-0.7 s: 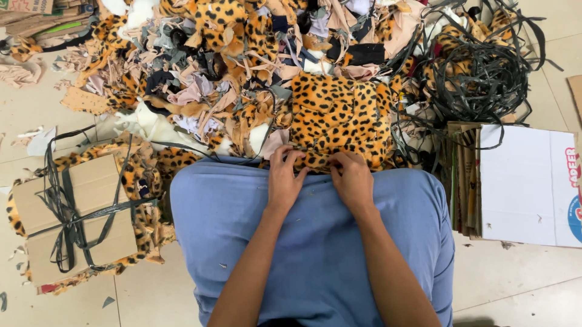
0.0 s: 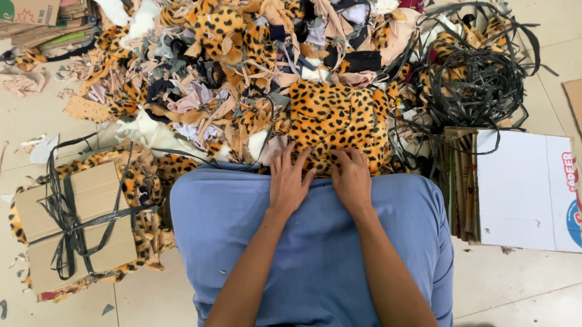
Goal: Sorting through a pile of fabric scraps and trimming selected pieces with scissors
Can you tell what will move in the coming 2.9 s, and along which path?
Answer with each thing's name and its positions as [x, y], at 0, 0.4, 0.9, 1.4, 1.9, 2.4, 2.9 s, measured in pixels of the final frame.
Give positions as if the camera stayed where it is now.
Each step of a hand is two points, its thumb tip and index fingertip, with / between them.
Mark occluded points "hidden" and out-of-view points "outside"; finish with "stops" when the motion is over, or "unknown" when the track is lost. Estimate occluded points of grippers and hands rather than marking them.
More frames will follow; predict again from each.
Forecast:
left hand: [315, 167]/[309, 148] [344, 130]/[343, 108] unknown
right hand: [339, 165]/[335, 151] [352, 122]/[364, 101] [343, 123]/[353, 102] [369, 119]/[369, 111] [368, 117]/[364, 109] stops

